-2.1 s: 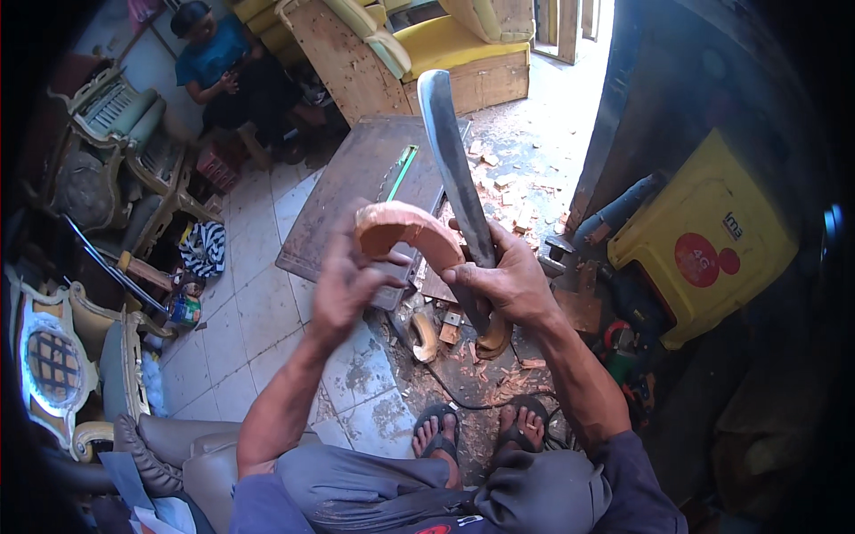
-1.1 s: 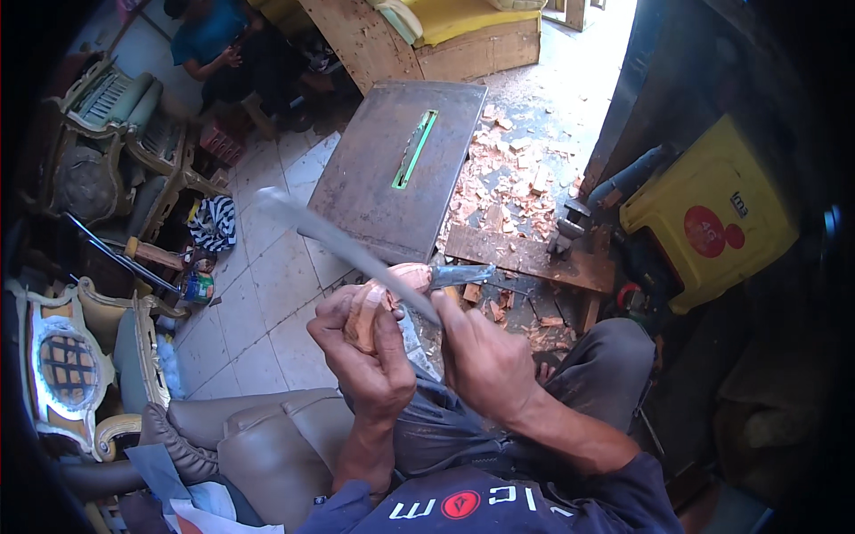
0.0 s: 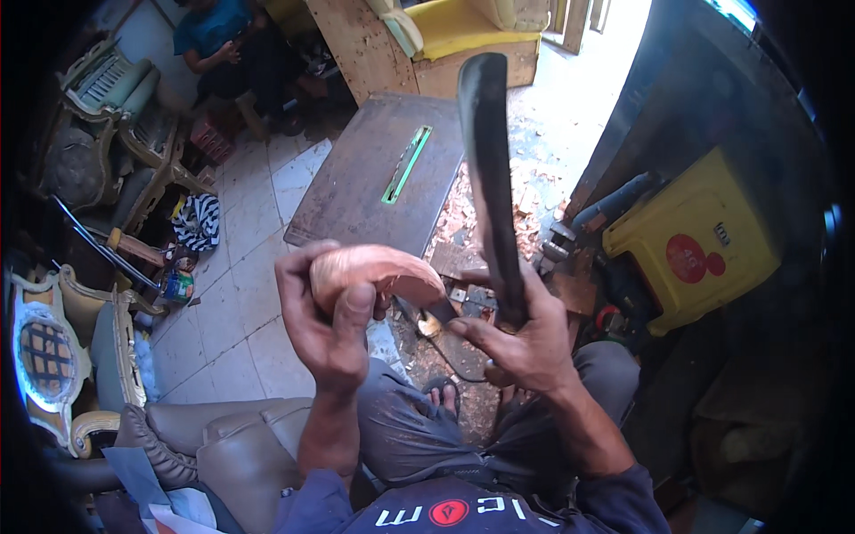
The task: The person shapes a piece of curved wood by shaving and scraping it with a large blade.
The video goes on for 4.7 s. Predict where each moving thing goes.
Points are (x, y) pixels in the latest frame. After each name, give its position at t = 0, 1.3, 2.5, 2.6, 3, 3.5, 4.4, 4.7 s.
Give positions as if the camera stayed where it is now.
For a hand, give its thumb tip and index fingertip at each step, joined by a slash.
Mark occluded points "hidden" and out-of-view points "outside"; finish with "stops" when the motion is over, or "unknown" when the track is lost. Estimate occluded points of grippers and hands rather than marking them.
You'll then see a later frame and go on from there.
broad carving machete: (492, 187) (449, 239) (436, 246) (434, 246) (480, 162) (427, 216) (428, 253) (522, 133)
long knife with curved wooden handle: (412, 280) (466, 200) (451, 210) (449, 212) (442, 231) (433, 247) (442, 218) (479, 252)
left hand: (359, 282)/(331, 242) (518, 249)/(481, 225) (481, 253)/(463, 237) (479, 253)/(461, 236) (476, 263)/(441, 254) (471, 254)/(449, 256) (468, 257)/(453, 251) (488, 269)/(471, 259)
right hand: (457, 325)/(480, 263) (498, 233)/(508, 226) (492, 235)/(501, 232) (491, 234)/(499, 234) (532, 188)/(536, 192) (502, 195)/(514, 204) (484, 233)/(496, 238) (530, 192)/(540, 202)

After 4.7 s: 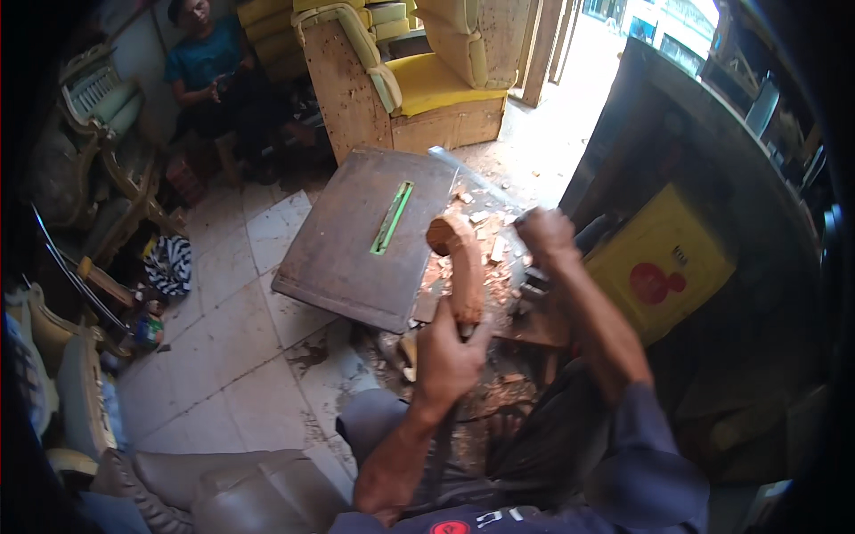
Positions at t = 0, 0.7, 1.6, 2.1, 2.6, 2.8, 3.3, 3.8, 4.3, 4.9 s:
broad carving machete: (489, 187) (425, 238) (410, 317) (464, 203) (396, 291) (519, 228) (500, 167) (417, 313) (416, 301) (437, 227)
long knife with curved wooden handle: (466, 294) (416, 284) (426, 275) (400, 291) (408, 258) (406, 294) (422, 297) (431, 275) (435, 275) (452, 303)
left hand: (477, 308)/(458, 301) (448, 304)/(446, 309) (446, 317)/(447, 329) (437, 318)/(435, 316) (428, 312)/(431, 307) (425, 333)/(431, 316) (433, 332)/(440, 316) (448, 329)/(447, 334) (450, 324)/(433, 313) (467, 326)/(435, 315)
right hand: (499, 240)/(506, 248) (472, 254)/(483, 257) (459, 305)/(469, 301) (491, 242)/(499, 251) (448, 266)/(460, 269) (493, 249)/(504, 254) (509, 220)/(519, 232) (459, 290)/(472, 290) (472, 294)/(483, 292) (466, 277)/(484, 285)

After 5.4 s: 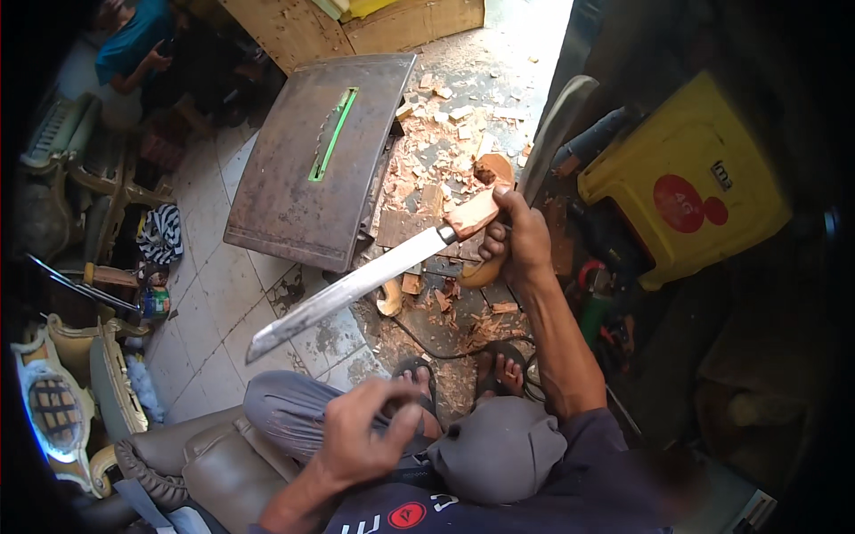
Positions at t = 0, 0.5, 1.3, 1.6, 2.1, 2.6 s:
broad carving machete: (545, 150) (455, 215) (437, 230) (438, 227) (434, 229) (431, 229)
long knife with curved wooden handle: (412, 254) (357, 243) (346, 210) (336, 201) (329, 187) (324, 187)
left hand: (405, 394)/(396, 357) (338, 234)/(350, 247) (375, 214)/(353, 193) (366, 205)/(346, 188) (366, 194)/(344, 180) (359, 194)/(340, 180)
right hand: (493, 192)/(487, 213) (460, 260)/(465, 260) (457, 288)/(465, 261) stops

